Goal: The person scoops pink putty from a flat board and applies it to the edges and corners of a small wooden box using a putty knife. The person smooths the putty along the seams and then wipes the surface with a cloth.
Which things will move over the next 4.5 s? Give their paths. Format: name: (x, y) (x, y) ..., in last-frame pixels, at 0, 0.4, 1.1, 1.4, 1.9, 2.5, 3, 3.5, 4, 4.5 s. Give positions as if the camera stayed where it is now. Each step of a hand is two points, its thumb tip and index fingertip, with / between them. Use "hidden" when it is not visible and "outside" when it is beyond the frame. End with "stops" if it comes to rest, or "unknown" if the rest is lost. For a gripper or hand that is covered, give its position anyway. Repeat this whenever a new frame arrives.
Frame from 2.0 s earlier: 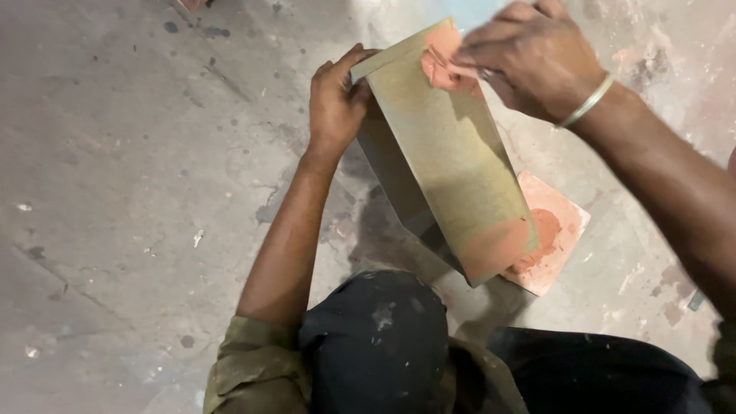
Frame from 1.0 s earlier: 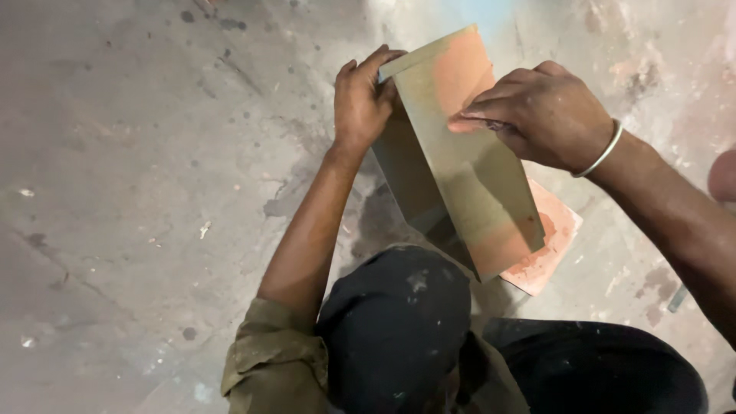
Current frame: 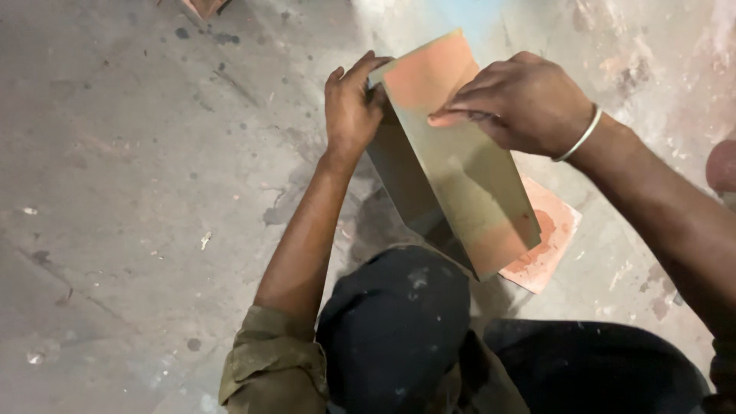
small open wooden box (drawer): (452, 161) (455, 160) (438, 160) (439, 158) (439, 158) (408, 133) (416, 121) (382, 124) (386, 125) (443, 138)
flat metal putty knife: (460, 115) (503, 142) (535, 238) (528, 169) (505, 171) (576, 259) (502, 255) (516, 249) (508, 243) (502, 261)
left hand: (380, 92)/(386, 62) (379, 92)/(387, 62) (377, 85)/(384, 61) (379, 85)/(386, 59) (378, 80)/(385, 51) (370, 67)/(366, 74) (383, 82)/(376, 78) (365, 67)/(342, 62) (353, 74)/(335, 37) (466, 170)/(482, 155)
right hand: (476, 111)/(443, 107) (517, 147)/(506, 121) (553, 230)/(524, 208) (547, 198)/(526, 162) (515, 178)/(518, 161) (575, 262)/(570, 248) (501, 260)/(498, 256) (505, 261)/(503, 252) (513, 257)/(513, 250) (505, 264)/(504, 254)

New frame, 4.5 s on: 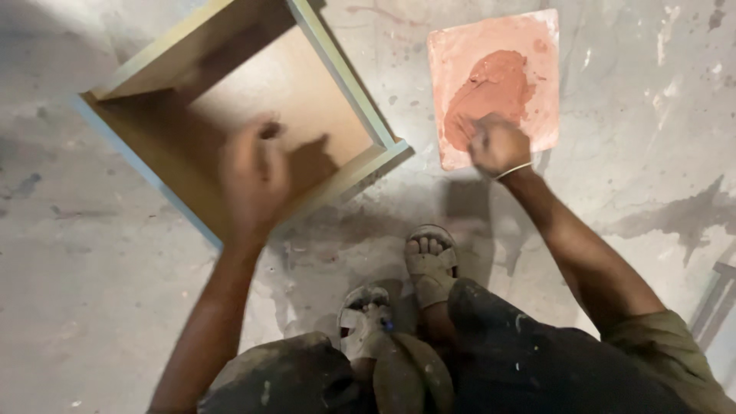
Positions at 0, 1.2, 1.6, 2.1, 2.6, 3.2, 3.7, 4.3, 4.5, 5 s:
flat metal putty knife: (469, 130) (384, 209) (360, 207) (321, 163) (318, 168) (305, 167) (285, 147) (267, 134) (263, 128) (240, 136)
left hand: (271, 142)/(266, 113) (348, 207)/(359, 203) (336, 197)/(360, 181) (292, 164)/(312, 150) (288, 167)/(310, 150) (279, 164)/(298, 153) (251, 149)/(272, 132) (231, 129)/(242, 121) (220, 124)/(230, 120) (196, 128)/(204, 138)
right hand: (474, 132)/(469, 119) (410, 163)/(363, 167) (404, 221)/(380, 212) (386, 173)/(403, 124) (392, 177)/(404, 128) (373, 194)/(373, 156) (383, 183)/(386, 140) (324, 214)/(323, 178) (340, 215)/(328, 194) (296, 228)/(268, 203)

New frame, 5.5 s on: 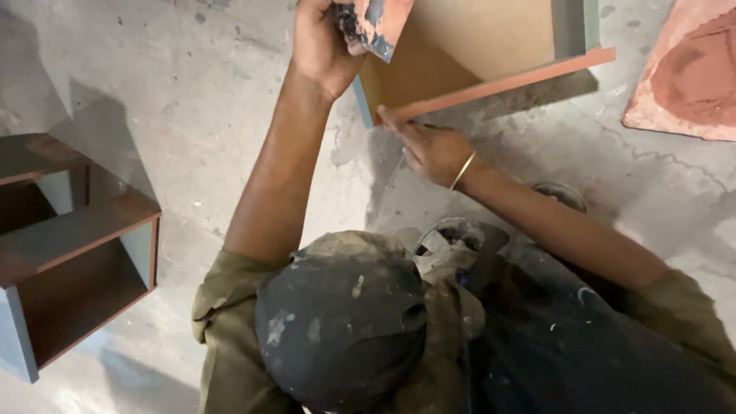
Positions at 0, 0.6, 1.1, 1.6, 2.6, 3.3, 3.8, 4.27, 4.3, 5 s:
flat metal putty knife: (382, 21) (445, 147) (452, 43) (404, 5) (415, 12) (411, 15) (394, 21) (390, 11) (391, 11) (348, 36)
left hand: outside/(345, 4) (422, 122)/(456, 118) (405, 21)/(430, 11) (365, 4)/outside (373, 4)/outside (371, 7)/outside (353, 22)/outside (352, 21)/outside (352, 19)/outside (318, 36)/(338, 4)
right hand: (412, 153)/(391, 117) (511, 152)/(485, 87) (531, 125)/(486, 88) outside outside outside outside outside outside outside

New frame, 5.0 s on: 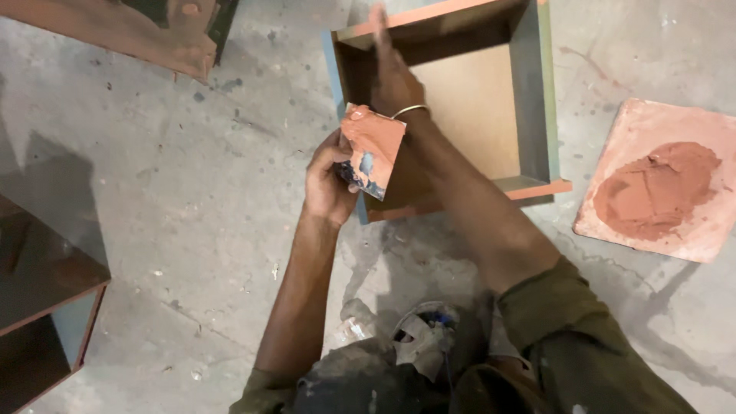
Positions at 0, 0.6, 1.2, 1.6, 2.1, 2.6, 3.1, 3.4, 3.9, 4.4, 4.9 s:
flat metal putty knife: (370, 151) (361, 151) (362, 153) (416, 190) (495, 189) (502, 169) (504, 131) (459, 141) (485, 139) (478, 138) (475, 148)
left hand: (345, 149)/(364, 123) (335, 150)/(353, 127) (336, 153)/(354, 128) (392, 170)/(409, 161) (474, 170)/(495, 170) (471, 153)/(495, 149) (468, 121)/(496, 98) (436, 143)/(455, 117) (461, 132)/(486, 111) (452, 135)/(461, 126) (450, 146)/(471, 124)
right hand: (363, 86)/(373, 14) (378, 81)/(367, 15) (370, 84)/(342, 28) (482, 176)/(426, 149) (552, 240)/(512, 197) (573, 49)/outside (591, 43)/outside (589, 115)/(552, 88) (597, 88)/(564, 60) (591, 122)/(567, 79) (584, 135)/(556, 101)

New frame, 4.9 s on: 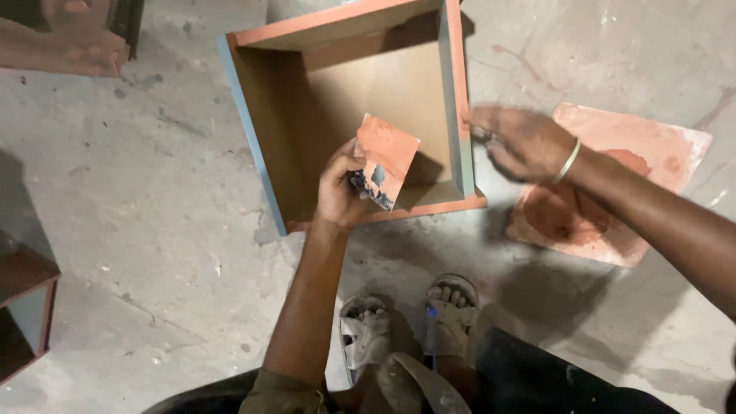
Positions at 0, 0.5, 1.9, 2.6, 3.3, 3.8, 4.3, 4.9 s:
flat metal putty knife: (383, 161) (386, 158) (439, 211) (411, 199) (441, 218) (480, 233) (564, 238) (523, 254)
left hand: (358, 161)/(378, 137) (360, 155)/(381, 136) (414, 193)/(434, 181) (383, 187)/(414, 171) (420, 200)/(449, 188) (467, 214)/(495, 217) (547, 206)/(560, 217) (504, 228)/(523, 227)
right hand: (491, 143)/(459, 112) (487, 116)/(463, 81) (510, 188)/(478, 184) (514, 139)/(468, 132) (487, 231)/(457, 180) (520, 223)/(505, 185) (579, 318)/(564, 265) (588, 226)/(657, 182)

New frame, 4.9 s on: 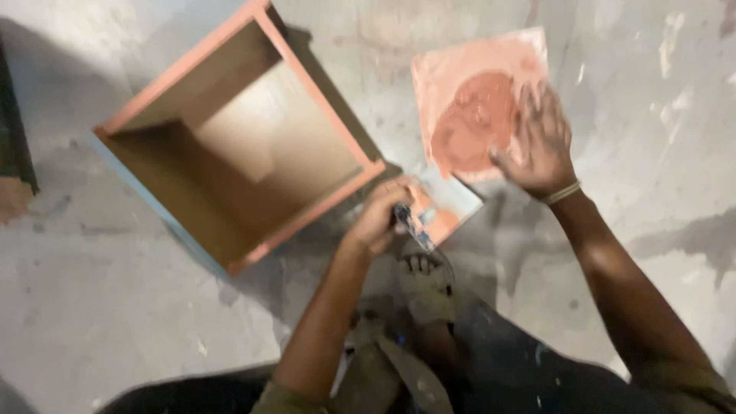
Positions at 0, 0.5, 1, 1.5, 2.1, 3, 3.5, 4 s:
flat metal putty knife: (439, 209) (447, 196) (460, 216) (455, 216) (439, 198) (407, 160) (242, 227) (292, 209)
left hand: (412, 194)/(430, 186) (420, 186)/(455, 168) (442, 204)/(465, 196) (426, 196)/(457, 181) (409, 188)/(436, 168) (299, 234)/(303, 231) unknown
right hand: (495, 159)/(525, 95) (512, 202)/(484, 170) (501, 186)/(478, 160) (488, 164)/(461, 149) (481, 215)/(464, 156) (422, 172)/(396, 159) (265, 231)/(252, 228) (308, 209)/(304, 201)

